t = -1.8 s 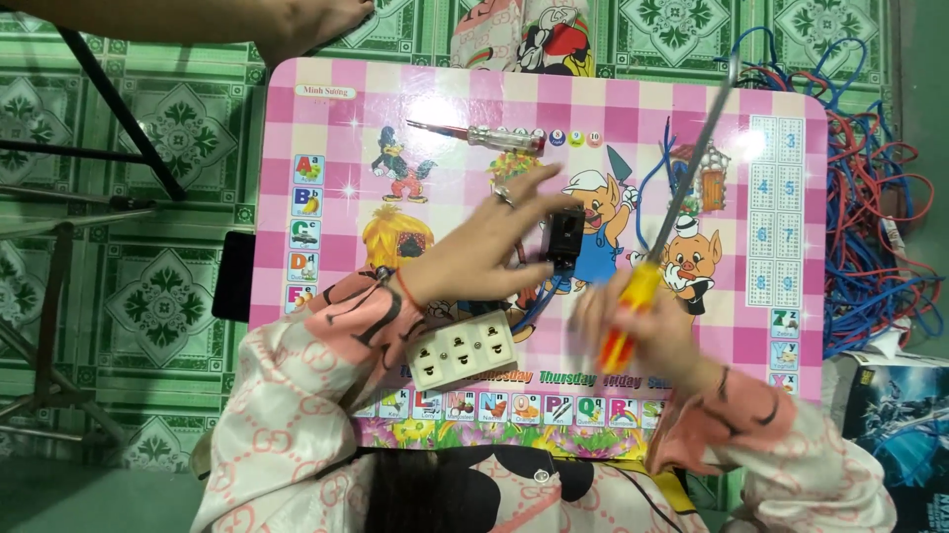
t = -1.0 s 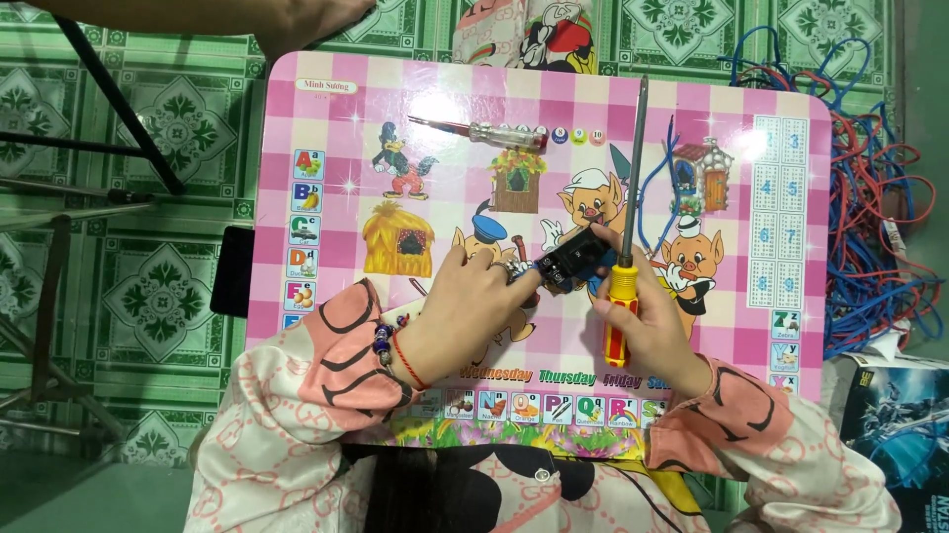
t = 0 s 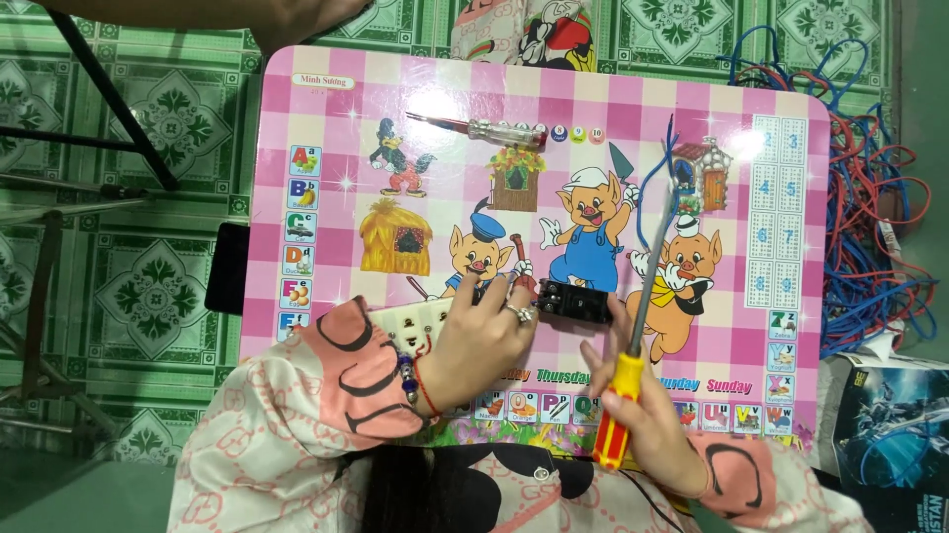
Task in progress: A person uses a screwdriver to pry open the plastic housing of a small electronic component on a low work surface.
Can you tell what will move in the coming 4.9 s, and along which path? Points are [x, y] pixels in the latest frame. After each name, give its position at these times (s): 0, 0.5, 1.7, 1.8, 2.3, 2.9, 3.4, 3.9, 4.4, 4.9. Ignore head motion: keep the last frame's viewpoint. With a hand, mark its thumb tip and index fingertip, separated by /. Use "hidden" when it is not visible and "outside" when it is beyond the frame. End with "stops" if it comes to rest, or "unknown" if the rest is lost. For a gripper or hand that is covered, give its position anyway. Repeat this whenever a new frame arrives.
yellow and red screwdriver: [636, 341] [633, 270] [575, 308] [576, 304] [576, 299] [574, 297] [576, 298] [576, 300] [575, 295] [574, 292]
small black circuit breaker: [574, 303] [570, 267] [568, 285] [569, 284] [569, 282] stops
white three-outlet socket strip: [417, 326] [405, 262] [397, 269] [397, 267] [398, 268] [394, 265] [395, 265] [403, 252] stops
left hand: [527, 310]/[522, 315] [522, 262]/[520, 264] [515, 291]/[513, 289] [515, 289]/[515, 289] [518, 278]/[520, 282] [513, 270]/[508, 265] [519, 276]/[514, 274] [527, 267]/[524, 264] [519, 314]/[526, 264] [515, 283]/[518, 273]
right hand: [602, 392]/[592, 394] [603, 320]/[600, 265] [581, 312]/[600, 304] [583, 311]/[601, 303] [583, 308]/[600, 297] [583, 307]/[606, 298] [582, 307]/[606, 300] [581, 305]/[607, 300] [581, 303]/[603, 295] [581, 303]/[598, 291]

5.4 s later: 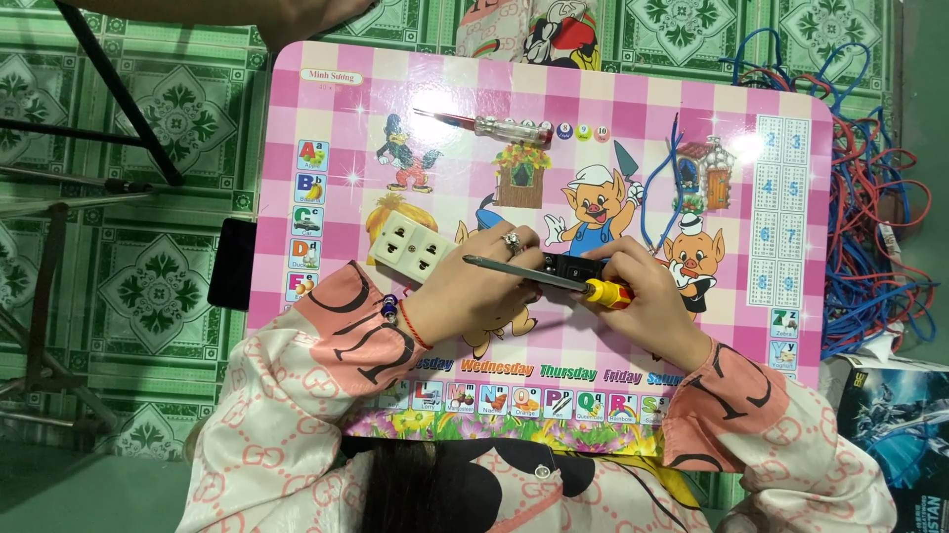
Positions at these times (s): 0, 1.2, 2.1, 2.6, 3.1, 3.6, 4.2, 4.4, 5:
yellow and red screwdriver: [578, 287] [807, 272] [644, 236] [610, 257] [632, 234] [617, 236] [602, 239] [597, 235] [596, 244]
right hand: [582, 295]/[607, 288] [856, 248]/[897, 221] [736, 230]/[765, 167] [678, 290]/[667, 240] [723, 232]/[748, 139] [722, 230]/[726, 134] [671, 284]/[669, 178] [707, 221]/[680, 157] [682, 254]/[729, 227]

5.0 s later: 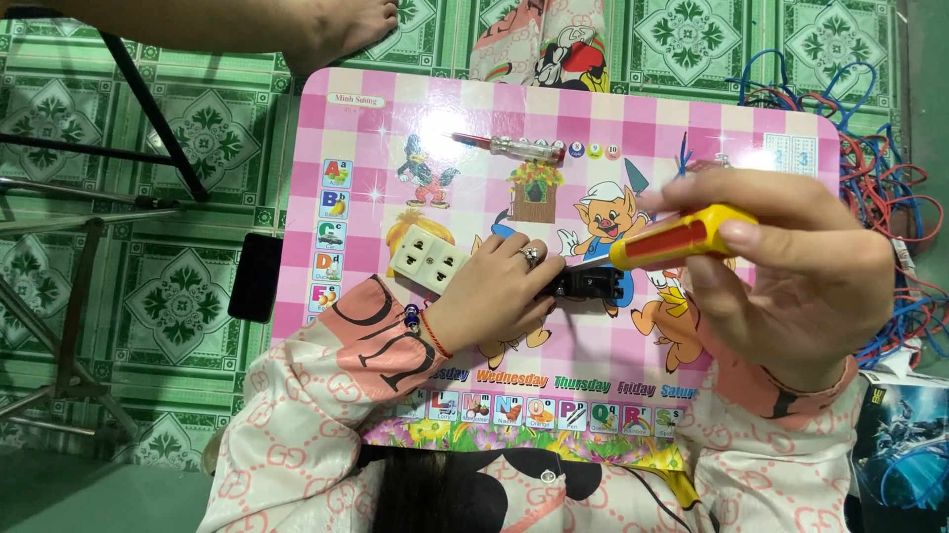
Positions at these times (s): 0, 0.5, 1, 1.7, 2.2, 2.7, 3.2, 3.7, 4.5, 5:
yellow and red screwdriver: [620, 256] [608, 264] [614, 262] [618, 273] [622, 274] [621, 268] [633, 266] [625, 270] [598, 277] [600, 274]
right hand: [702, 265]/[747, 239] [666, 299]/[682, 253] [650, 297]/[689, 234] [730, 331]/[717, 263] [689, 310]/[736, 275] [707, 298]/[740, 266] [691, 278]/[783, 249] [715, 293]/[758, 264] [652, 313]/[654, 276] [650, 294]/[667, 263]

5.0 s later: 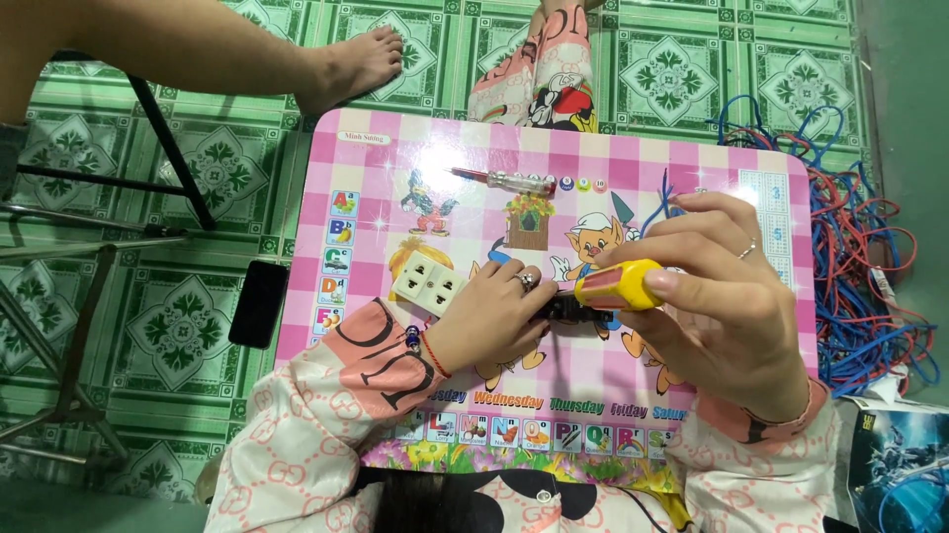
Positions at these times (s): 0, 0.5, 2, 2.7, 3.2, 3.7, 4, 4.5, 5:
yellow and red screwdriver: [586, 292] [600, 295] [602, 303] [601, 288] [588, 307] [604, 277] [596, 292] [610, 278] [611, 286]
right hand: [631, 310]/[644, 282] [680, 320]/[689, 303] [637, 343]/[684, 325] [631, 298]/[675, 262] [629, 342]/[611, 331] [632, 289]/[696, 241] [641, 312]/[679, 281] [686, 278]/[736, 240] [644, 305]/[705, 242]

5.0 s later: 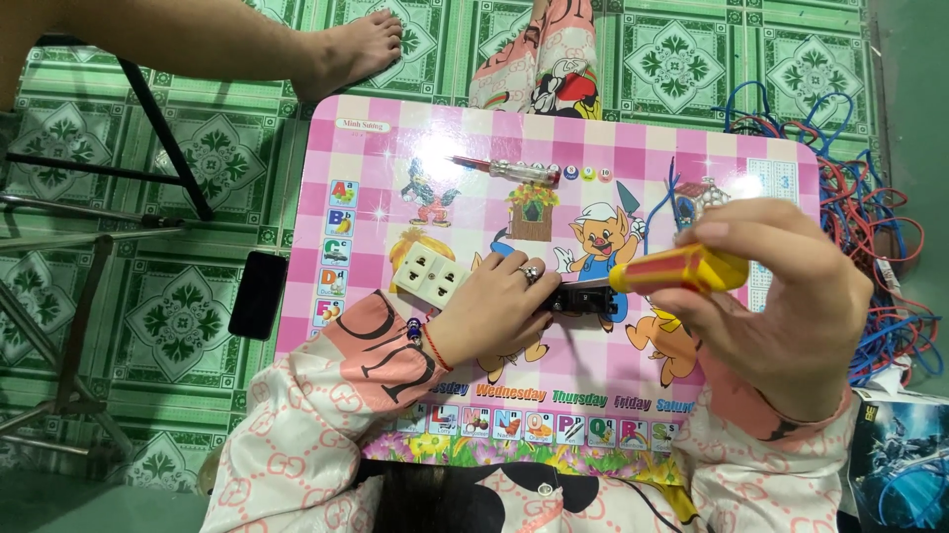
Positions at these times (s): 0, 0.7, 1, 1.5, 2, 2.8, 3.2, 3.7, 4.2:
right hand: [653, 298]/[718, 233] [652, 301]/[666, 218] [634, 298]/[694, 206] [662, 284]/[707, 193] [690, 300]/[695, 206] [618, 274]/[691, 214] [621, 310]/[685, 203] [658, 304]/[697, 254] [640, 290]/[716, 214]

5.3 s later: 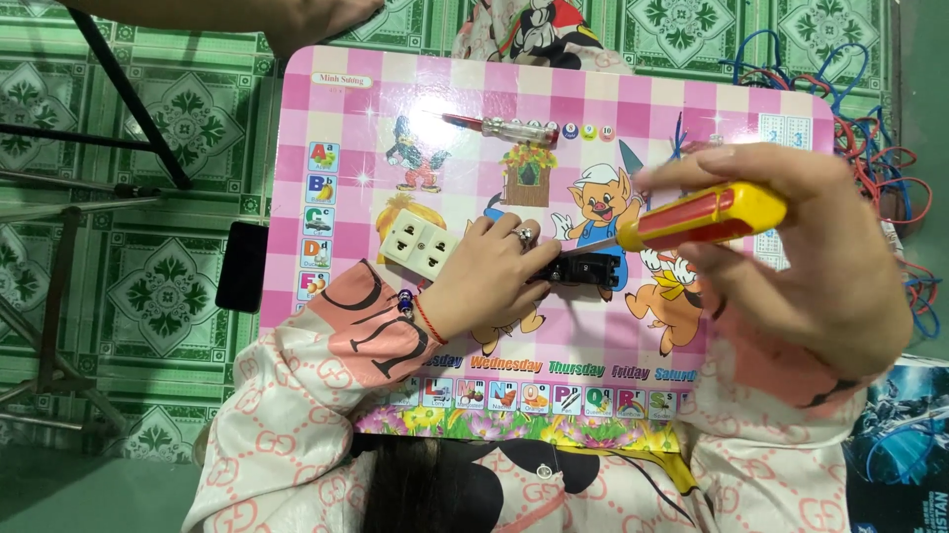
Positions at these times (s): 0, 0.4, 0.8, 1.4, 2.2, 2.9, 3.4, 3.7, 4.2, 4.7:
yellow and red screwdriver: [627, 237] [618, 232] [634, 222] [638, 232] [639, 250] [640, 259] [641, 263] [634, 256] [635, 258] [637, 249]
right hand: [697, 239]/[710, 166] [631, 230]/[693, 176] [656, 189]/[741, 142] [664, 174]/[765, 157] [682, 190]/[761, 181] [652, 314]/[721, 197] [704, 285]/[737, 223] [656, 312]/[685, 216] [645, 284]/[728, 196] [672, 274]/[691, 203]

